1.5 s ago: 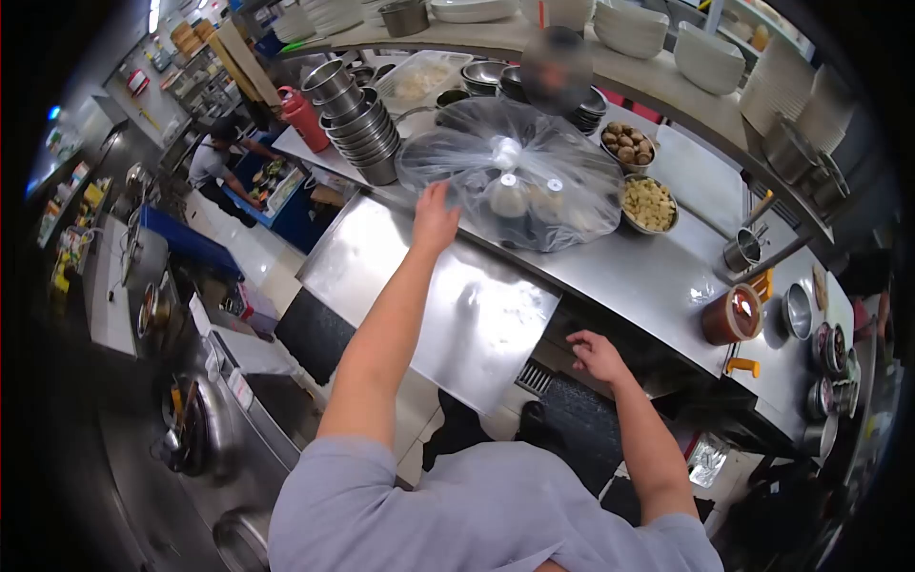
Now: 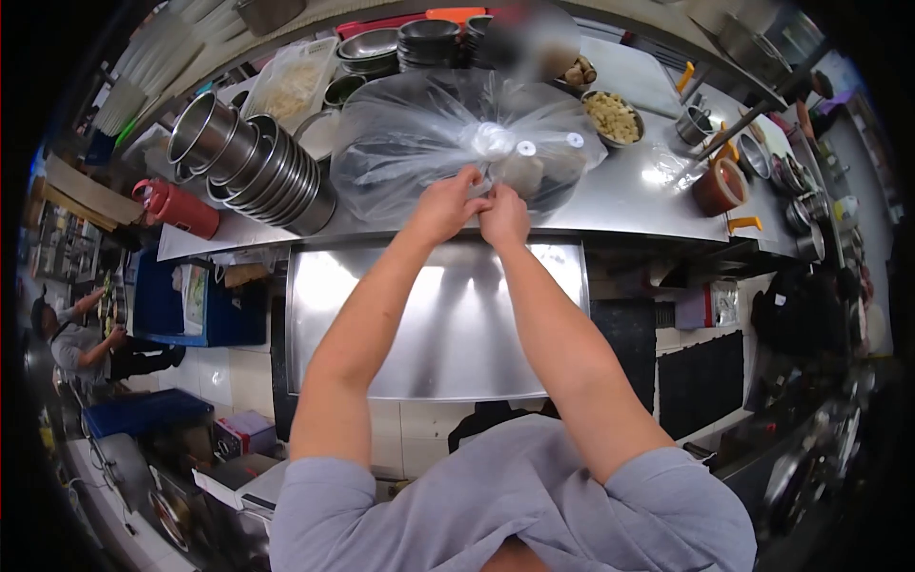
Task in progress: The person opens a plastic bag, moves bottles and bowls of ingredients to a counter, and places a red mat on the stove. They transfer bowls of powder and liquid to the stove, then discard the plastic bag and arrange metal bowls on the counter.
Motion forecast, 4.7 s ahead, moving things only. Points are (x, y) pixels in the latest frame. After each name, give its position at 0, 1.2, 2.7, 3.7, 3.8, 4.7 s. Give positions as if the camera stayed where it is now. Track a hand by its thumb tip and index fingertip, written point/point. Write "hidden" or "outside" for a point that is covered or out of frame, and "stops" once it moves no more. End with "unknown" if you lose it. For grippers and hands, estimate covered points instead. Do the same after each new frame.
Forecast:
clear plastic bag: (465, 150) (471, 149) (490, 145) (560, 167) stops
plastic jug of dark sauce: (566, 157) (566, 157) (566, 157) (795, 406) (795, 438) (739, 519)
plastic jug of dark sauce: (520, 169) (520, 169) (520, 169) (533, 190) (589, 225) (790, 437)
left hand: (485, 193)/(473, 184) (479, 186)/(502, 142) (415, 129)/(410, 111) (559, 147)/(557, 163) (635, 161)/(627, 171) (797, 436)/(795, 432)
right hand: (487, 198)/(494, 199) (536, 230)/(563, 219) (600, 200)/(607, 188) (805, 408)/(802, 405) (798, 442)/(796, 443) (748, 527)/(746, 527)

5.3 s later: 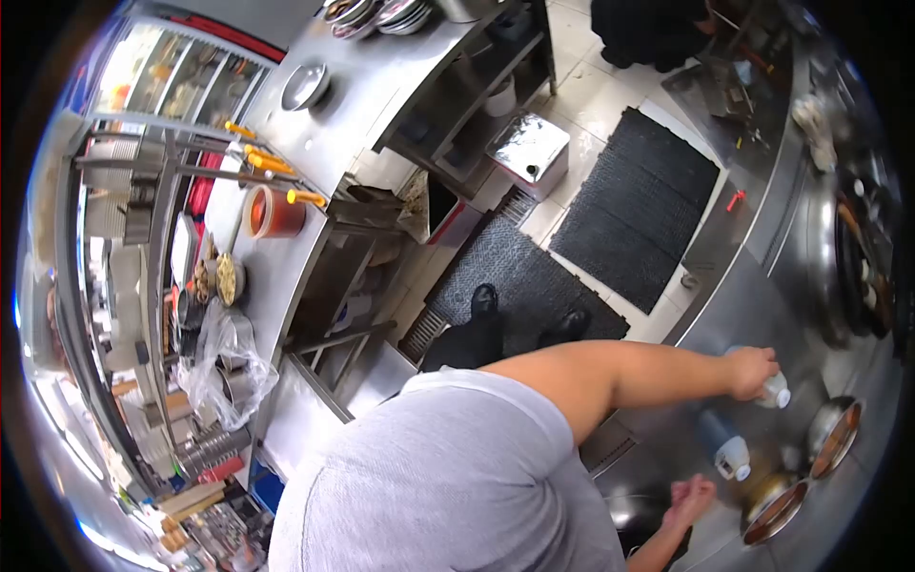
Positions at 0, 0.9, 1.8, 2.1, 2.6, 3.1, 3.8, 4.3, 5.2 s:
red textured mat: hidden hidden (546, 256) (640, 311) (697, 373) (703, 344) stops
steel bowl of yellow powder with spoon: (232, 355) (232, 355) (232, 355) (232, 355) (232, 355) (232, 355) (232, 355) (232, 355) (237, 376)
left hand: (755, 393)/(764, 370) (378, 190)/(383, 192) (500, 228)/(506, 234) (650, 247)/(661, 230) (721, 341)/(749, 308) (715, 360)/(738, 326) (375, 332)/(371, 310) (278, 409)/(278, 404) (243, 387)/(246, 387)
right hand: (697, 475)/(699, 477) (561, 361)/(561, 361) (554, 290)/(565, 266) (608, 424)/(631, 407) (635, 453)/(665, 460) (640, 399)/(668, 388) (549, 350)/(544, 326) (406, 333)/(403, 322) (245, 373)/(244, 363)

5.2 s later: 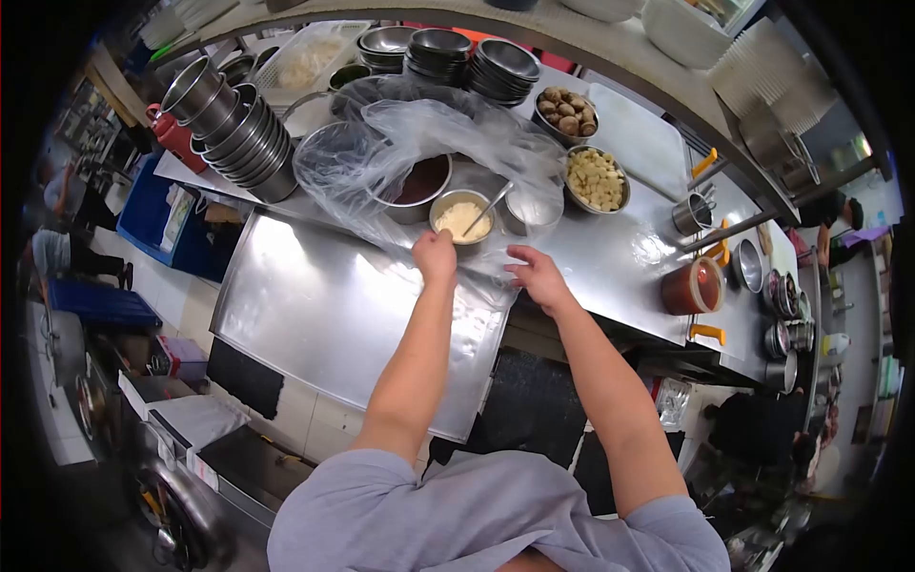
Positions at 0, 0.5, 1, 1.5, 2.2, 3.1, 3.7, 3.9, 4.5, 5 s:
steel bowl of yellow powder with spoon: (462, 219) (491, 282) (585, 311) (668, 414) outside outside stops
steel bowl of white powder: (530, 204) (530, 204) (527, 202) (446, 261) (700, 533) outside stops
left hand: (445, 234)/(447, 243) (461, 294)/(454, 303) (507, 202)/(504, 208) (415, 266)/(415, 265) (706, 522)/(703, 523) outside (634, 568)/(641, 565) outside/(630, 568) outside/(632, 569) (643, 545)/(662, 534)
right hand: (511, 270)/(509, 249) (521, 291)/(532, 282) (601, 330)/(613, 327) (669, 436)/(677, 432) outside outside outside outside outside (638, 569)/(634, 558)

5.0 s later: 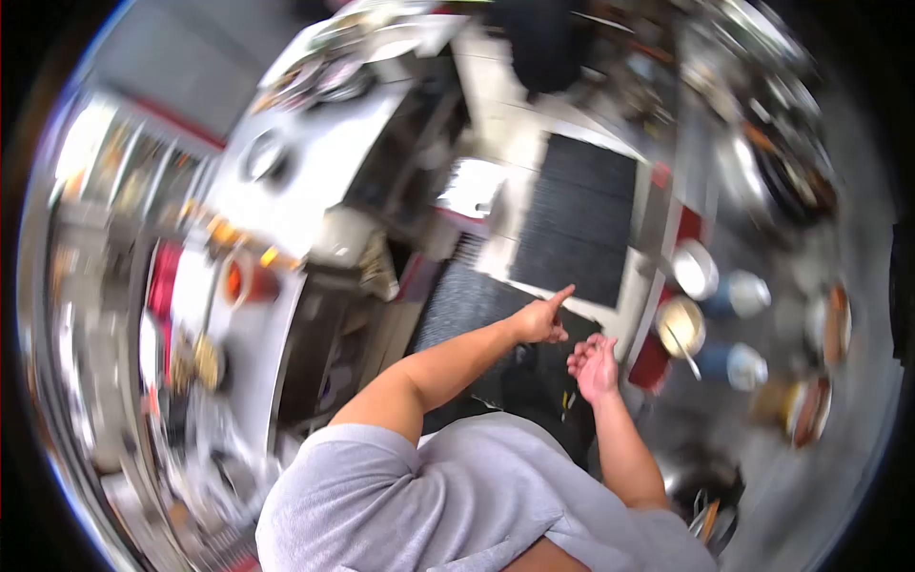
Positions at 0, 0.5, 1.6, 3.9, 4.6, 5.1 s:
steel bowl of white powder: hidden hidden hidden (715, 195) (705, 221) (708, 221)
steel bowl of white powder: hidden hidden hidden (249, 423) (372, 291) (554, 314)
left hand: (561, 337)/(568, 288) (264, 423)/(259, 415) (204, 421)/(207, 419) (245, 436)/(249, 434) (344, 294)/(343, 301) (531, 304)/(537, 300)
right hand: (617, 338)/(592, 343) (394, 319)/(396, 326) (229, 441)/(212, 419) (728, 215)/(737, 204) (718, 236)/(725, 227) (624, 355)/(622, 353)

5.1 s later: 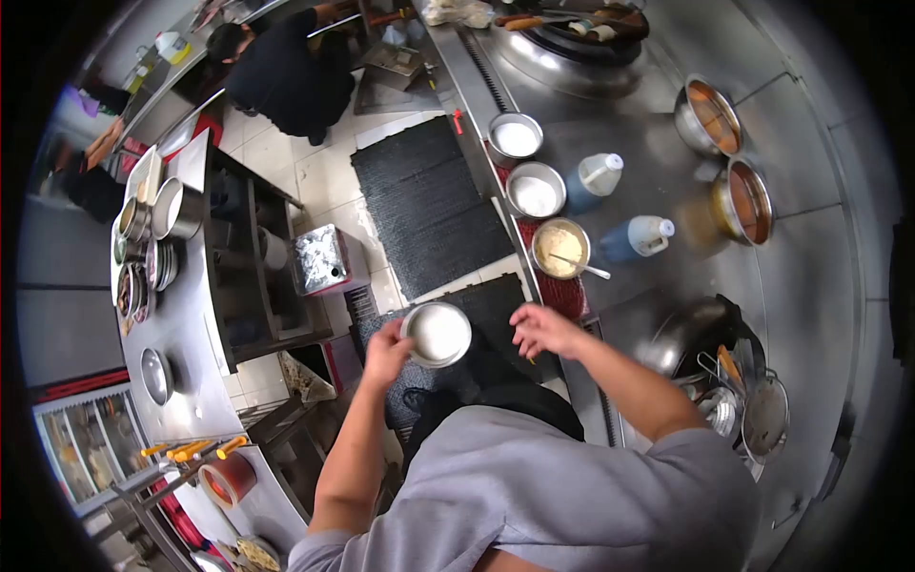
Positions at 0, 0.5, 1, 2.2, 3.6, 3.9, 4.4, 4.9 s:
steel bowl of white powder: (436, 335) (580, 312) (579, 300) hidden hidden hidden hidden hidden
steel pot of red sauce: outside outside outside outside outside outside (295, 560) (276, 560)
left hand: (411, 343)/(414, 335) (537, 254)/(532, 263) (528, 240)/(526, 242) outside outside outside outside outside
right hand: (520, 321)/(518, 319) (589, 333)/(591, 324) (586, 323)/(589, 317) (356, 466)/(352, 463) outside outside (298, 549)/(288, 545) (279, 549)/(278, 543)

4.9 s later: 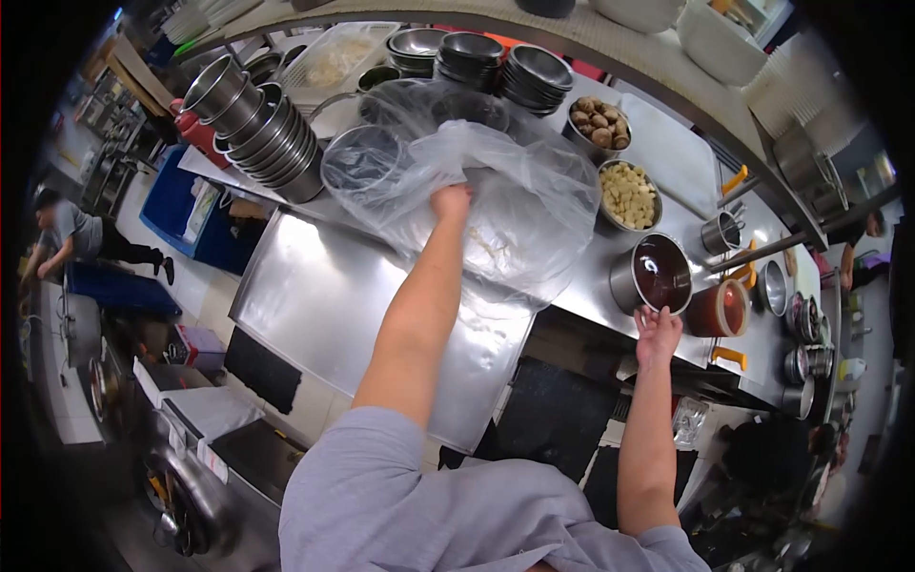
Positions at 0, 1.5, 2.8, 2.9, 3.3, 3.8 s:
clear plastic bag: (465, 193) (463, 180) (483, 183) (483, 183) (483, 183) hidden
steel pot of red sauce: (655, 276) (669, 264) (698, 334) (718, 373) (735, 540) outside
steel pot of red sauce: hidden (471, 167) (535, 316) (566, 324) (681, 422) (724, 526)
left hand: (461, 185)/(459, 178) (442, 190)/(440, 188) (489, 342)/(492, 326) (522, 347)/(531, 326) (653, 425)/(662, 418) (721, 517)/(725, 514)
right hand: (665, 307)/(665, 311) (539, 167)/(543, 113) (693, 367)/(698, 366) (710, 404)/(716, 403) (717, 567)/(719, 570) outside

